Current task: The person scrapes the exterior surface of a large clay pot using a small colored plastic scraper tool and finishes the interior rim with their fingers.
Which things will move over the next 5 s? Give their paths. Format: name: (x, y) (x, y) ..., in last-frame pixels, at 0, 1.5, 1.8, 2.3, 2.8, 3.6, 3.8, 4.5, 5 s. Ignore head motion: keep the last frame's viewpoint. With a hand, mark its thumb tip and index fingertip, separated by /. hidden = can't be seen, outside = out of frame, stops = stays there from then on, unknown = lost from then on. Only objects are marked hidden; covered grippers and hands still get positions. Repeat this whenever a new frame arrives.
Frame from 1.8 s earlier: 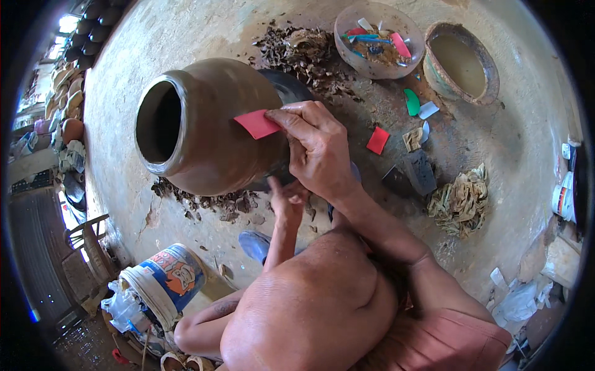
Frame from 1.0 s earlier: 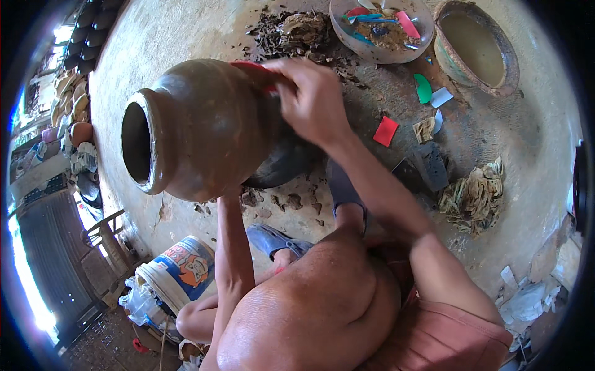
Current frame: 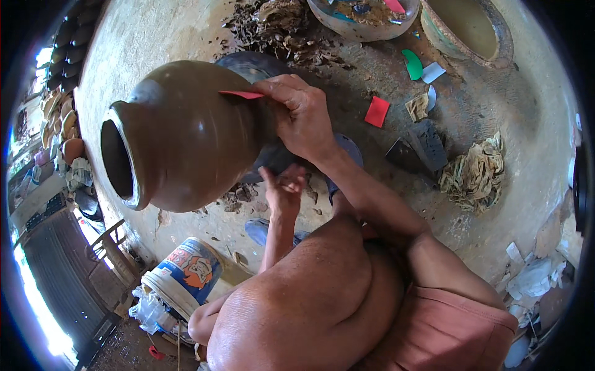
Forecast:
large brown clay pot: (186, 135) (184, 133) (175, 137) (177, 138) (172, 144) stops
dark round pottery wheel: (265, 148) (270, 89) (265, 91) (265, 95) (261, 97) (263, 96) (261, 91) (263, 87) (264, 104)
long red plastic scraper: (244, 95) (263, 114) (256, 120) (257, 125) (257, 130) (262, 116) (256, 111) (259, 111) (264, 138)
left hand: (261, 168)/(278, 163) (242, 168)/(262, 162) (249, 170)/(266, 163) (251, 170)/(272, 160) (247, 172)/(263, 164) (221, 169)/(239, 164) (244, 173)/(262, 165) (241, 169)/(261, 166) (228, 173)/(243, 163)
right hand: (276, 99)/(255, 86) (287, 118)/(274, 107) (284, 123)/(271, 112) (282, 129)/(267, 119) (283, 132)/(271, 122) (287, 125)/(274, 114) (279, 120)/(267, 108) (282, 126)/(273, 110) (289, 143)/(278, 132)

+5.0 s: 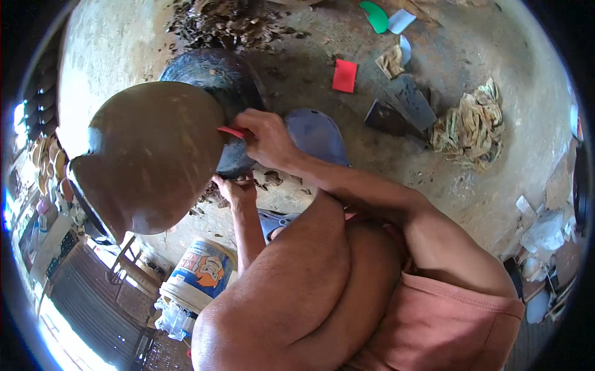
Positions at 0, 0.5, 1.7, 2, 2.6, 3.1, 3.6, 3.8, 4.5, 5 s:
large brown clay pot: (149, 160) (164, 151) (192, 125) (179, 139) (163, 141) (164, 136) (166, 136) (165, 140) (171, 131) (167, 138)
dark round pottery wheel: (228, 95) (248, 97) (272, 71) (260, 89) (252, 100) (250, 98) (255, 97) (251, 99) (259, 87) (254, 95)
long red plastic scraper: (232, 132) (219, 16) outside (252, 33) (302, 42) stops
left hand: (209, 174)/(222, 159) (218, 174)/(229, 161) (239, 167)/(249, 156) (233, 168)/(245, 156) (224, 170)/(238, 155) (223, 169)/(238, 153) (224, 169)/(237, 153) (225, 171)/(237, 154) (227, 169)/(240, 152) (220, 172)/(230, 158)
right hand: (252, 133)/(237, 126) (231, 24)/(225, 15) outside (259, 30)/(262, 27) (487, 107)/(508, 114) (477, 135)/(487, 123) (472, 154)/(485, 135) (483, 142)/(488, 135) (496, 113)/(511, 110) (414, 61)/(412, 38)

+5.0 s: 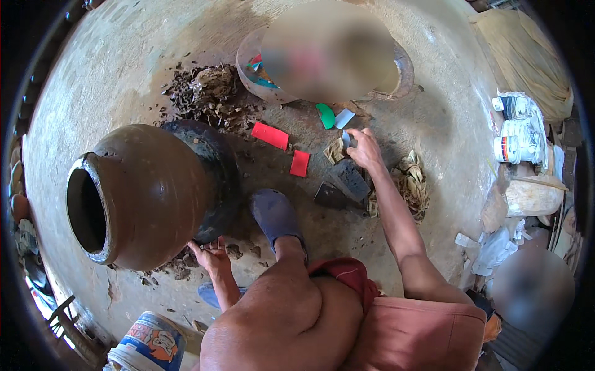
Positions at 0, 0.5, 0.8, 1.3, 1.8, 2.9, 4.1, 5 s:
large brown clay pot: (139, 197) (145, 201) (155, 201) (163, 198) (166, 191) (163, 190) (151, 190) (148, 187)
dark round pottery wheel: (221, 176) (224, 175) (233, 167) (242, 171) (241, 163) (245, 176) (236, 197) (236, 193)
small pale curved scraper: (346, 140) (328, 89) (281, 64) (267, 50) (121, 133) (131, 154) (129, 171) (126, 170)
left hand: (185, 241)/(193, 231) (188, 243)/(194, 235) (195, 244)/(200, 236) (196, 248)/(201, 238) (153, 239)/(156, 227) (159, 236)/(164, 226) (181, 236)/(192, 227) (180, 236)/(194, 226)
right hand: (351, 150)/(351, 132) (332, 89)/(333, 82) (286, 67)/(283, 65) (278, 63)/(273, 61) (136, 118)/(113, 128) (150, 139)/(125, 149) (151, 162)/(128, 165) (148, 163)/(127, 165)

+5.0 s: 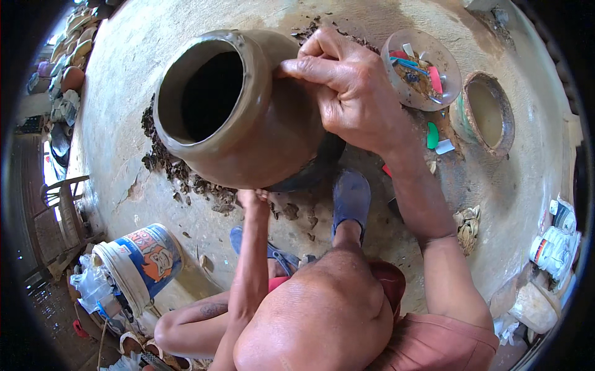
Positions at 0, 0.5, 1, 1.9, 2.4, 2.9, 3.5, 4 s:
large brown clay pot: (240, 109) (249, 110) (241, 109) (249, 104) (248, 105) (257, 109) (255, 105) (252, 106)
dark round pottery wheel: (324, 160) (327, 165) (323, 166) (319, 169) (329, 157) (338, 157) (332, 164) (327, 166)
small pale curved scraper: (277, 74) (292, 81) (281, 76) (283, 95) (298, 72) (302, 81) (311, 97) (298, 104)
left hand: (249, 170)/(264, 168) (263, 173)/(279, 171) (283, 178)/(301, 184) (253, 166)/(254, 168) (246, 159)/(244, 155) (292, 180)/(305, 187) (264, 170)/(280, 172) (256, 171)/(272, 172)
right hand: (313, 83)/(290, 70) (319, 91)/(296, 77) (315, 90)/(293, 75) (311, 103)/(291, 91) (328, 83)/(306, 70) (326, 88)/(312, 73) (328, 105)/(317, 89) (318, 117)/(305, 103)

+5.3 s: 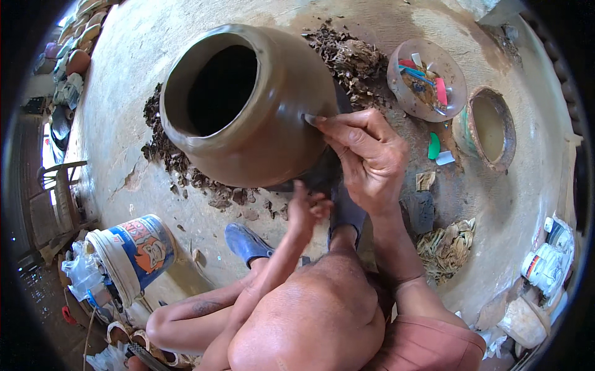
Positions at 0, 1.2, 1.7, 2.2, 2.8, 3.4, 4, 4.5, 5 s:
large brown clay pot: (248, 106) (245, 105) (242, 106) (245, 107) (249, 101) (239, 104) (236, 111) (231, 113) (217, 127)
dark round pottery wheel: (325, 170) (316, 173) (313, 170) (312, 174) (305, 176) (317, 160) (316, 167) (327, 107) (318, 116)
small pale curved scraper: (311, 120) (299, 126) (283, 114) (281, 111) (278, 116) (316, 92) (311, 112) (308, 125) (308, 123)
left hand: (288, 180)/(305, 183) (246, 172)/(256, 168) (265, 171)/(274, 168) (282, 175)/(290, 176) (247, 170)/(246, 170) (229, 153)/(233, 144) (266, 172)/(280, 174) (256, 172)/(275, 172) (262, 180)/(280, 179)
right hand: (325, 134)/(317, 119) (309, 143)/(298, 124) (314, 132)/(301, 110) (305, 128)/(291, 108) (300, 132)/(288, 114) (329, 118)/(322, 93) (347, 122)/(333, 107) (331, 137)/(323, 119) (327, 142)/(321, 118)

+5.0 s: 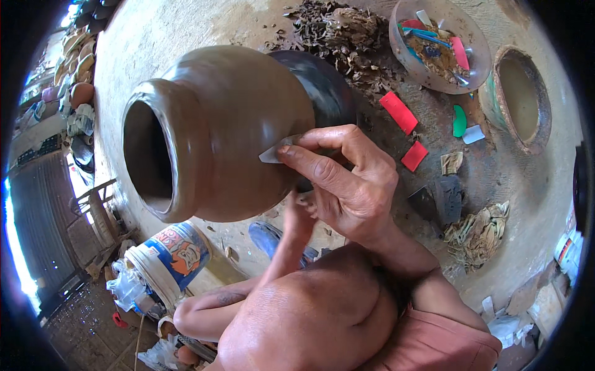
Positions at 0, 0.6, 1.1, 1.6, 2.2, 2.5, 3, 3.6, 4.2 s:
large brown clay pot: (220, 134) (214, 138) (211, 144) (209, 148) (202, 149) (203, 151) (203, 144) (199, 145) (205, 145)
dark round pottery wheel: (325, 100) (325, 103) (322, 109) (324, 111) (318, 113) (318, 117) (319, 116) (317, 117) (317, 105)
small pale curved scraper: (273, 153) (286, 141) (290, 144) (297, 138) (291, 145) (298, 150) (298, 154) (298, 160) (322, 120)
left hand: (275, 179)/(296, 173) (261, 182)/(281, 176) (263, 179)/(281, 173) (266, 180)/(283, 174) (258, 175)/(273, 169) (280, 182)/(295, 178) (273, 177)/(288, 171) (241, 163)/(253, 157) (236, 172)/(251, 167)
right hand: (305, 165)/(283, 149) (314, 151)/(299, 133) (314, 160)/(303, 138) (321, 155)/(312, 133) (315, 160)/(305, 140) (324, 161)/(311, 145) (321, 167)/(312, 150) (320, 173)/(310, 158) (338, 134)/(330, 120)

